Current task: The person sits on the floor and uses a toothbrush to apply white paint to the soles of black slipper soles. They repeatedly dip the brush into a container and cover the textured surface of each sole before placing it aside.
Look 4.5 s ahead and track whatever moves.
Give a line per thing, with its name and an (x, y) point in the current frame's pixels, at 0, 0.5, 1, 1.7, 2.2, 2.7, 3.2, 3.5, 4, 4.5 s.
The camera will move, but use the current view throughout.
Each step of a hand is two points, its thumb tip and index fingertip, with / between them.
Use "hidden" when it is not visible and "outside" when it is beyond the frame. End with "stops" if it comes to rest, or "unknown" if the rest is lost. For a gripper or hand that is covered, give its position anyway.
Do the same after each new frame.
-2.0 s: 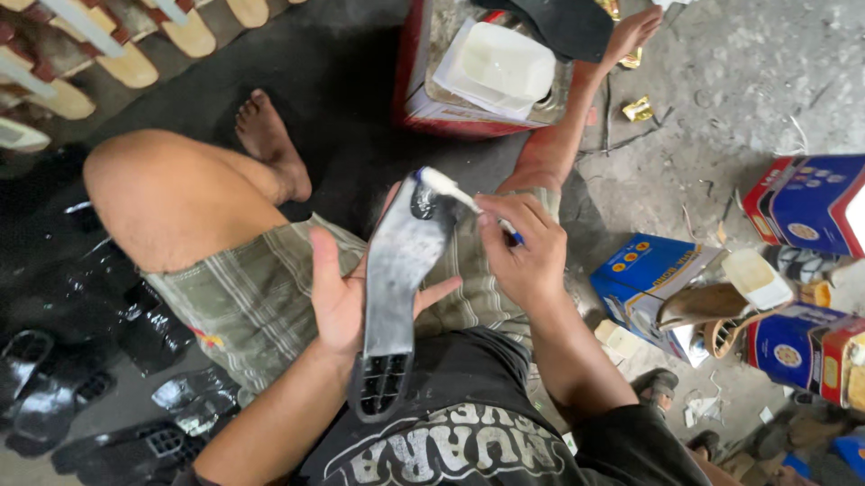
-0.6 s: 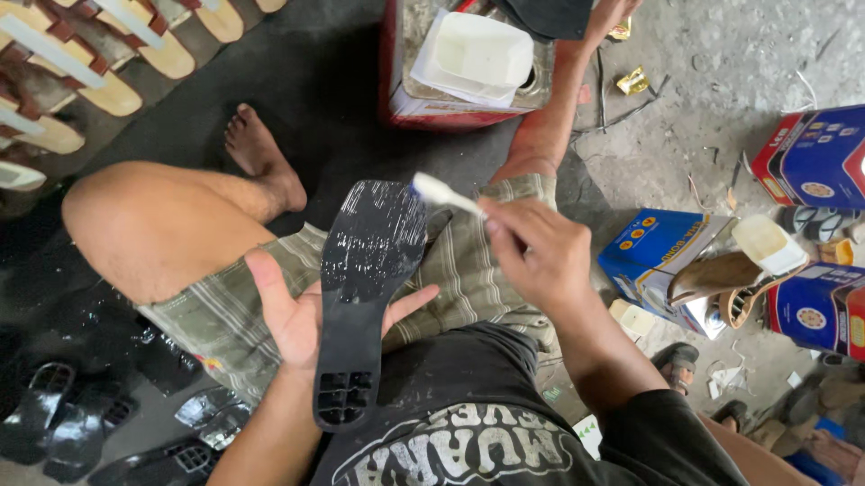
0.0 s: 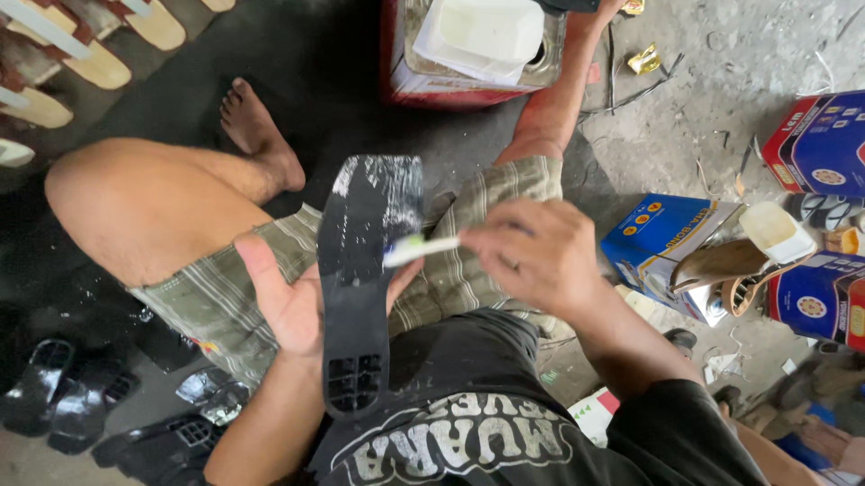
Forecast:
white and blue toothbrush: (446, 244) (500, 162) (545, 94) (418, 247) (417, 283) (421, 289) (437, 275) (474, 317) (508, 90) (536, 30)
black slipper sole: (362, 281) (408, 287) (353, 236) (385, 244) (368, 225) (375, 230) (364, 227) (337, 192) (352, 165) (314, 162)
left hand: (236, 246)/(375, 213) (330, 239)/(416, 237) (226, 233)/(346, 176) (225, 274)/(369, 174) (208, 278)/(351, 158) (194, 258)/(348, 160) (202, 251)/(335, 164) (217, 245)/(328, 169) (362, 252)/(378, 211) (336, 250)/(346, 209)
right hand: (484, 239)/(473, 232) (538, 41)/(534, 32) (562, 97)/(563, 91) (450, 249)/(437, 239) (442, 275)/(435, 271) (450, 268)/(442, 262) (470, 260)/(462, 254) (436, 324)/(432, 278) (513, 105)/(516, 87) (540, 42)/(540, 33)

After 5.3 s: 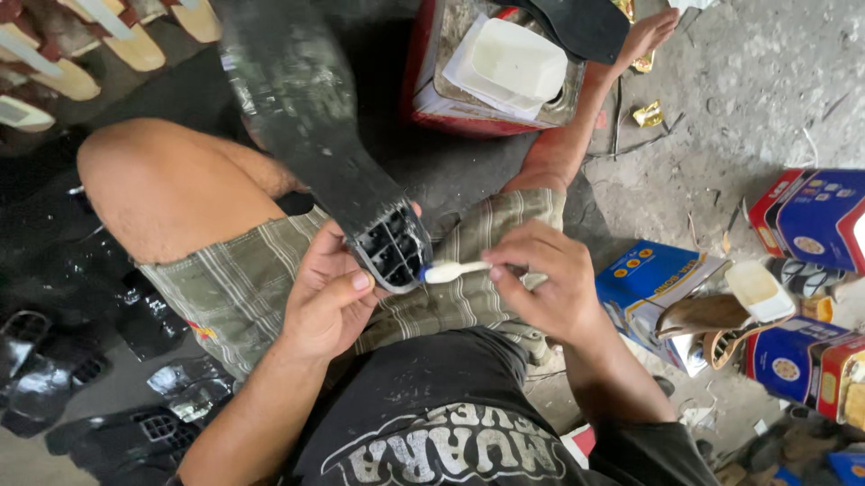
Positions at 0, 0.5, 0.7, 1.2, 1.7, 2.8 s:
white and blue toothbrush: (476, 267) (473, 241) (478, 251) (458, 204) (439, 248) (551, 253)
black slipper sole: (328, 155) (223, 286) (288, 363) (329, 350) (286, 346) (310, 187)
left hand: (367, 280)/(373, 218) (405, 296)/(379, 226) (414, 276)/(387, 246) (400, 263)/(378, 263) (404, 281)/(352, 219) (403, 291)/(417, 211)
right hand: (489, 260)/(487, 246) (488, 245)/(493, 233) (489, 250)/(491, 237) (471, 230)/(472, 219) (464, 238)/(463, 228) (464, 293)/(480, 248)

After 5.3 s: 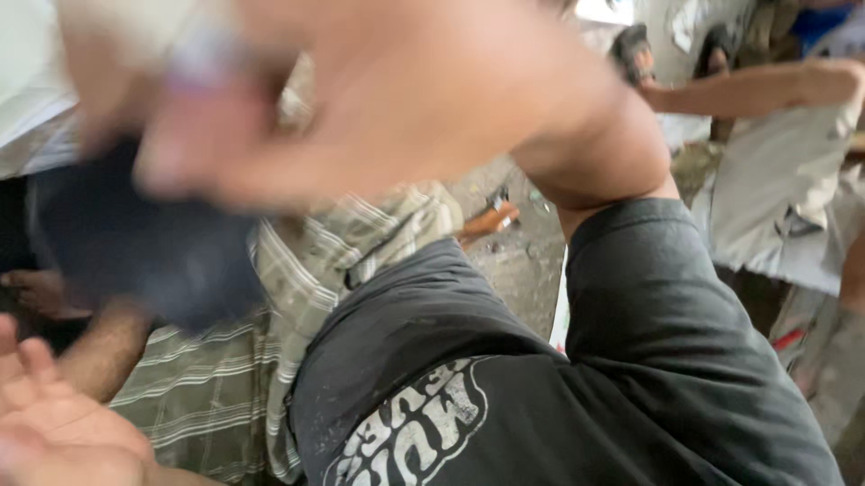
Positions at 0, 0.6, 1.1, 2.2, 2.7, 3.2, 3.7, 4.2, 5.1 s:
white and blue toothbrush: (203, 70) (109, 77) hidden (187, 298) (209, 301) (203, 271) (210, 321) (286, 395) (190, 139)
black slipper sole: (146, 236) (226, 452) (237, 439) (227, 437) (222, 443) (205, 467) (213, 441) (204, 417) (162, 416)
left hand: (166, 393)/(135, 320) (176, 442)/(201, 338) (155, 431)/(214, 338) (106, 476)/(156, 331) outside/(162, 352) outside/(174, 369) outside/(185, 363) (117, 484)/(186, 351) outside/(110, 369)
right hand: (311, 104)/(307, 52) (159, 61)/(132, 50) (128, 26)/(122, 16) (241, 289)/(210, 290) (257, 293)/(229, 300) (254, 269)/(226, 268) (255, 294)/(225, 308) (297, 333)/(274, 351) (210, 135)/(198, 120)

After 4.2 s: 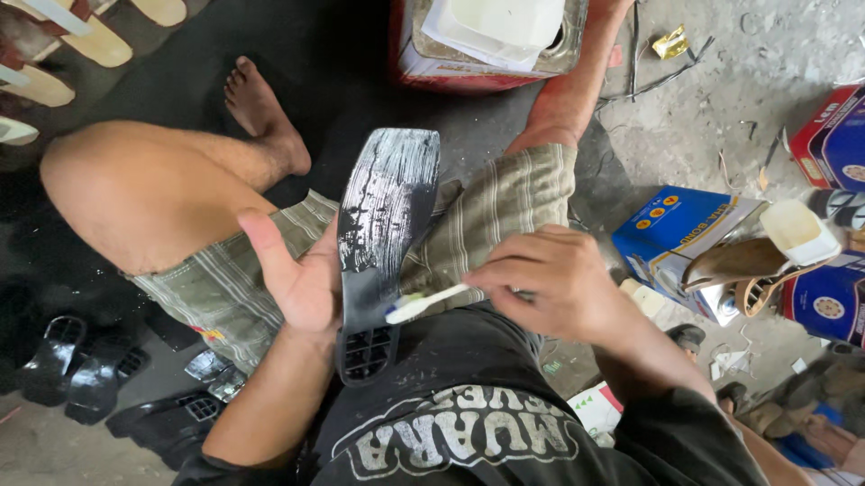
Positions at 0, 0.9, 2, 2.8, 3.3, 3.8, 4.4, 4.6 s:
white and blue toothbrush: (443, 294) (557, 105) (429, 269) (471, 190) (467, 298) (524, 80) outside (557, 97)
black slipper sole: (378, 250) (368, 220) (383, 210) (405, 225) (370, 189) (369, 166) (333, 153) (316, 136)
left hand: (251, 226)/(383, 198) (232, 219)/(360, 160) (221, 256)/(367, 150) (244, 227)/(396, 166) (241, 230)/(352, 156) (372, 256)/(376, 197) (346, 241)/(354, 199) (342, 239)/(339, 189)
right hand: (495, 266)/(482, 261) (576, 116)/(574, 102) (452, 265)/(450, 260) (494, 213)/(490, 199) (446, 321)/(442, 274) (529, 126)/(536, 104) (590, 13)/(585, 10) (576, 107)/(575, 100)

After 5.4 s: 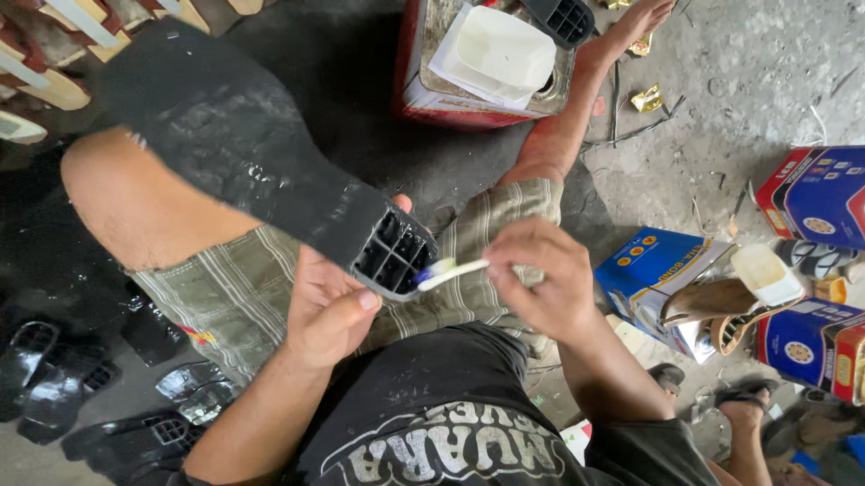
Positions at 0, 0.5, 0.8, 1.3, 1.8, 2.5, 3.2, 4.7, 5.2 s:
white and blue toothbrush: (468, 267) (487, 258) (450, 313) (496, 171) (509, 171) (501, 159) (509, 304) hidden (582, 268)
black slipper sole: (270, 169) (294, 377) (323, 354) (216, 357) (153, 238) hidden hidden hidden hidden
black slipper sole: (554, 16) (554, 16) (554, 16) (554, 16) (554, 16) (554, 16) hidden (528, 2) (597, 32)
left hand: (376, 294)/(351, 211) (403, 271)/(389, 251) (387, 272)/(363, 252) (349, 273)/(298, 221) (164, 246)/(153, 223) (157, 172)/(163, 154) (447, 106)/(428, 111) (416, 9)/outside unknown
right hand: (497, 260)/(499, 249) (495, 258)/(498, 248) (469, 285)/(472, 276) (505, 185)/(505, 174) (520, 193)/(520, 181) (497, 185)/(501, 175) (502, 310)/(500, 314) unknown

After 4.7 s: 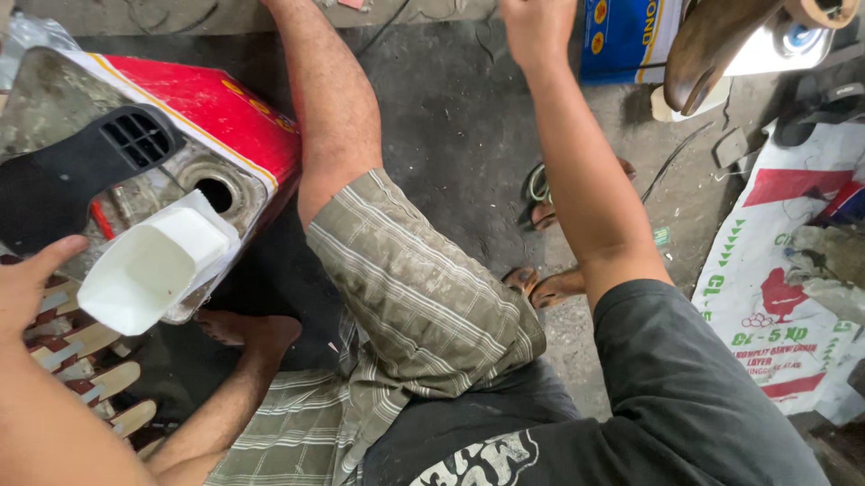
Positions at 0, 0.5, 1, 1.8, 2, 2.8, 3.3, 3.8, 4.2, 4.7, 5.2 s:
white and blue toothbrush: hidden (520, 203) (490, 214) (223, 362) (134, 412) outside outside outside outside outside (99, 443)
black slipper sole: (68, 175) (41, 389) outside outside outside outside outside outside outside outside outside

